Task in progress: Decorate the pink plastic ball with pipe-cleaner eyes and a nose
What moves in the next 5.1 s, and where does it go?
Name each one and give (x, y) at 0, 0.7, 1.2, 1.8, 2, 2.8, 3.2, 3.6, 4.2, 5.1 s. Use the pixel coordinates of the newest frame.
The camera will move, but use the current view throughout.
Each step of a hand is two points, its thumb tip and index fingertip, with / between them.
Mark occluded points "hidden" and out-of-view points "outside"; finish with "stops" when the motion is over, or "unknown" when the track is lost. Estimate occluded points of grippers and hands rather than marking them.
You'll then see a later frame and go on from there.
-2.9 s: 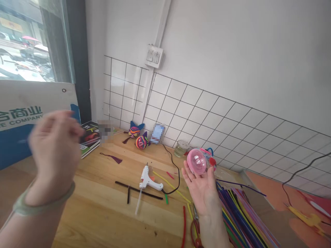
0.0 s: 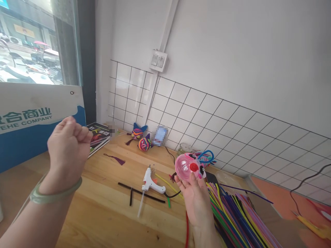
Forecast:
pink plastic ball with face and blue loop: (188, 167) (170, 176) (193, 167) (187, 170) (174, 176) (169, 181) (169, 180) (170, 181) (170, 178) (167, 173)
right hand: (192, 171)/(189, 163) (171, 184)/(174, 162) (200, 173)/(197, 161) (193, 176)/(191, 160) (179, 187)/(178, 162) (182, 187)/(175, 165) (180, 184)/(175, 166) (183, 189)/(176, 166) (183, 186)/(177, 165) (175, 187)/(172, 183)

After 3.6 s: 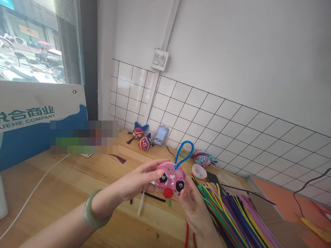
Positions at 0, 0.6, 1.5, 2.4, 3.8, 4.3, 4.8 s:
pink plastic ball with face and blue loop: (170, 180) (171, 177) (168, 172) (166, 168) (170, 176) (157, 154) (157, 155)
left hand: (165, 171)/(173, 164) (168, 181)/(174, 166) (171, 187)/(168, 159) (168, 179)/(165, 157) (176, 189)/(171, 163) (160, 160)/(156, 146) (161, 162)/(155, 147)
right hand: (184, 188)/(176, 165) (183, 186)/(178, 164) (175, 186)/(173, 182) (202, 186)/(200, 184) (181, 185)/(178, 186) unknown

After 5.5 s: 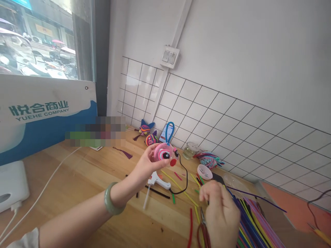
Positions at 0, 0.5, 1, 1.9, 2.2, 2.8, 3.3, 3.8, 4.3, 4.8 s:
pink plastic ball with face and blue loop: (165, 154) (161, 147) (164, 149) (181, 173) (180, 173) (179, 176) stops
left hand: (170, 160)/(164, 146) (160, 146)/(160, 139) (158, 145)/(165, 143) (172, 166)/(182, 163) (173, 172)/(181, 161) (175, 185)/(182, 161) (175, 174)/(182, 159) (175, 175)/(182, 161) (175, 175)/(183, 161) (177, 189)/(185, 167)
right hand: (211, 184)/(204, 198) (179, 207)/(182, 219) (177, 206)/(170, 182) (182, 182)/(195, 164) (182, 185)/(197, 163) (195, 182)/(194, 163) (193, 179)/(194, 162) (191, 179)/(194, 162) (191, 179)/(195, 162) (190, 179)/(193, 164)

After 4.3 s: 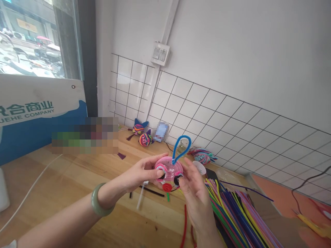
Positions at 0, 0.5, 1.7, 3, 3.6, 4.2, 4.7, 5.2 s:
pink plastic ball with face and blue loop: (169, 173) (168, 174) (168, 169) (169, 168) (167, 166) (165, 168) (161, 169) (162, 172)
left hand: (166, 173)/(174, 159) (167, 188)/(175, 165) (170, 181)/(174, 157) (170, 183)/(173, 158) (168, 179)/(166, 151) (167, 182)/(170, 153) (166, 182)/(170, 156) (166, 185)/(171, 154)
right hand: (181, 177)/(185, 159) (181, 176)/(183, 161) (173, 176)/(181, 158) (175, 175)/(181, 158) (175, 174)/(180, 158) (174, 176)/(181, 159) (173, 176)/(179, 161) (174, 179)/(182, 161)

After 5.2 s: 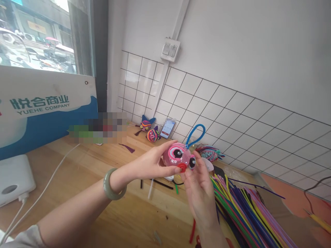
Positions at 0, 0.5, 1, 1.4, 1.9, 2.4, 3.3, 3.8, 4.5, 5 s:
pink plastic ball with face and blue loop: (179, 158) (203, 160) (195, 159) (185, 156) (146, 136) (137, 152) stops
long black pipe cleaner: (161, 183) (161, 183) (161, 183) (153, 177) (145, 178) (136, 176) (122, 164) (146, 184) (163, 186) (166, 203)
left hand: (182, 171)/(185, 144) (144, 173)/(146, 166) (141, 175)/(141, 176) (140, 170)/(138, 171) (133, 172)/(133, 173) (123, 173)/(124, 176) (126, 151)/(125, 154) (145, 175)/(145, 179) (145, 178)/(144, 183) (143, 173)/(137, 178)
right hand: (189, 167)/(195, 152) (222, 167)/(215, 153) (209, 165)/(209, 152) (200, 164)/(199, 152) (153, 138)/(159, 130) (138, 153)/(144, 143) (136, 171)/(133, 179) (153, 188)/(153, 199) (175, 195)/(173, 201) (178, 209)/(175, 212)

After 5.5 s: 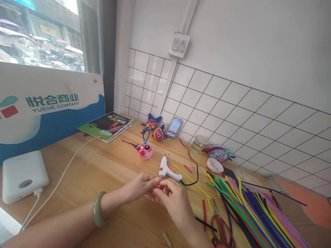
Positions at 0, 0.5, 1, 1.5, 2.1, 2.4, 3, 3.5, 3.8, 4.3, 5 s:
short black pipe cleaner piece: hidden hidden hidden (156, 192) (151, 183) (149, 179) (144, 171) hidden hidden hidden hidden
left hand: (163, 178)/(159, 195) (160, 173)/(162, 188) (151, 162)/(168, 173) (147, 156)/(164, 165) (143, 154)/(162, 157) (151, 168)/(156, 156) (160, 191)/(164, 193) (162, 178)/(161, 191) (162, 178)/(163, 192) (160, 175)/(164, 185) (154, 165)/(148, 173)
right hand: (157, 189)/(157, 191) (177, 178)/(175, 181) (164, 187)/(158, 191) (185, 179)/(183, 191) (165, 184)/(166, 193) (176, 177)/(178, 188) (164, 184)/(163, 202) (162, 187)/(159, 185) (170, 183)/(166, 187) (169, 186)/(162, 185) (187, 182)/(187, 195)

